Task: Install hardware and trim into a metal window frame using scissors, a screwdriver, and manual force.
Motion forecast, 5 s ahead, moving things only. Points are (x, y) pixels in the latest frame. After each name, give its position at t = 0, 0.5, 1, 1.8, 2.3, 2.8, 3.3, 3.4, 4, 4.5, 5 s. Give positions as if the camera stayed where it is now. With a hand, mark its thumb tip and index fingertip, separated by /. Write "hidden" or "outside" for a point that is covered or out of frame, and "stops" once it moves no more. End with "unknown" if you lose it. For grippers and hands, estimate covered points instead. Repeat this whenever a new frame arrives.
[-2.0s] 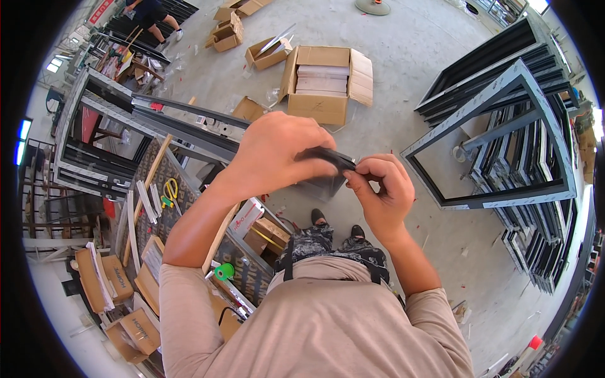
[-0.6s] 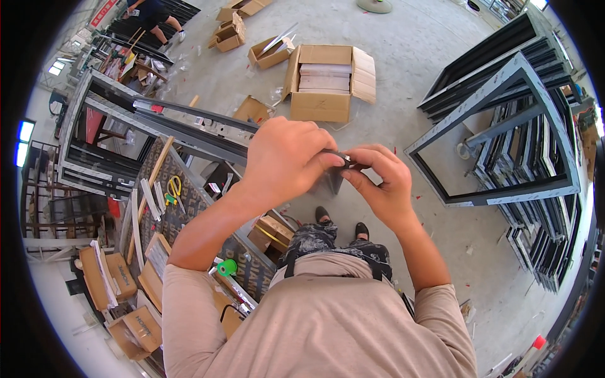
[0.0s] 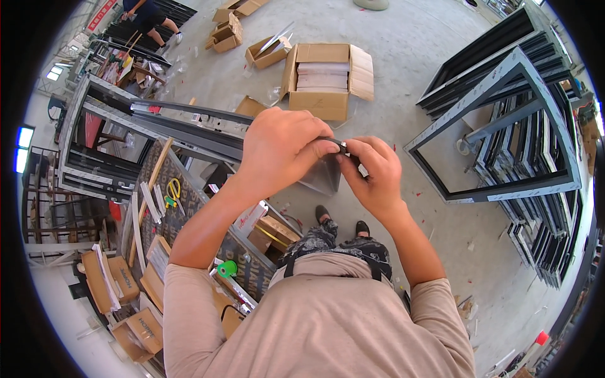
dark metal window frame: (225, 140) (226, 135) (223, 140) (222, 139) (202, 137) (260, 151) (219, 89) (222, 84) (224, 85) (241, 80) (237, 89)
green and yellow T-handle screwdriver: hidden hidden hidden hidden hidden hidden (188, 239) (188, 239) (188, 239) (188, 239) (183, 226)
left hand: (332, 148)/(324, 138) (325, 141)/(322, 132) (315, 150)/(317, 141) (323, 152)/(321, 145) (299, 146)/(305, 136) (263, 118)/(262, 107) (273, 91)/(273, 79) (281, 88)/(282, 75) (296, 89)/(300, 78) (282, 132)/(272, 117) (202, 230)/(198, 229)
right hand: (344, 161)/(345, 144) (341, 159)/(342, 147) (333, 165)/(336, 149) (332, 161)/(338, 151) (333, 162)/(338, 152) (339, 153)/(341, 144) (361, 84)/(360, 85) (363, 78)/(362, 81) (362, 77)/(360, 80) (378, 81)/(381, 77) (379, 105)/(376, 90)

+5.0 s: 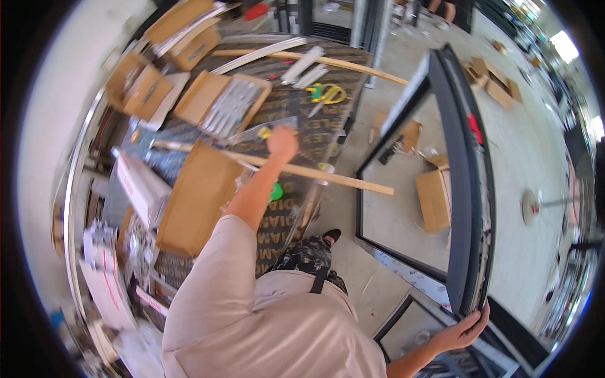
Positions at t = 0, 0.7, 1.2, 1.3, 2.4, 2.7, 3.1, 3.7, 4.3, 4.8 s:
dark metal window frame: (473, 175) (470, 181) (454, 177) (458, 178) (522, 204) (530, 193) (534, 189) (534, 189) (533, 193) (530, 187)
green and yellow T-handle screwdriver: (328, 159) (533, 294) (485, 341) (483, 329) (538, 251) (534, 236) (527, 222) (523, 218) stops
left hand: (291, 138)/(289, 133) (476, 299)/(494, 301) (440, 303)/(468, 282) (448, 304)/(471, 281) (537, 206)/(539, 192) (544, 188)/(547, 175) (548, 168)/(552, 168) (554, 176)/(558, 174) (555, 179)/(558, 178) unknown
right hand: (480, 315)/(488, 305) (474, 326)/(483, 309) (478, 355)/(478, 336) (475, 338)/(472, 326) (529, 241)/(529, 228) (528, 221)/(528, 216) (522, 211)/(522, 207) (518, 208)/(519, 204) (517, 210)/(519, 206) (517, 211)/(519, 209)

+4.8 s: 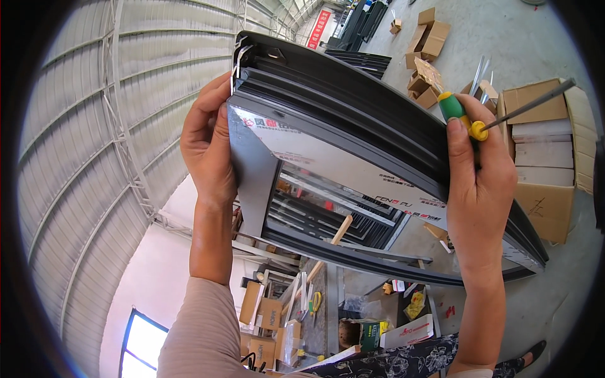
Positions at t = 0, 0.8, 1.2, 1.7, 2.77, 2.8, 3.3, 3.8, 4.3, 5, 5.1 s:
dark metal window frame: (340, 123) (344, 130) (337, 119) (282, 194) (357, 212) (357, 212) (375, 210) (383, 208) (379, 211) (373, 214) (373, 213)
green and yellow T-handle screwdriver: (467, 122) (465, 129) (469, 130) (512, 144) (178, 206) (181, 208) (190, 208) (190, 209) (191, 219) (190, 205) (188, 208)
right hand: (457, 124)/(462, 102) (455, 131)/(457, 108) (458, 131)/(462, 108) (502, 150)/(514, 133) (177, 214)/(172, 202) (181, 215)/(176, 203) (189, 210)/(184, 204) (189, 210)/(184, 206) (187, 214)/(185, 213) (179, 195)/(190, 199) (181, 197)/(190, 201)

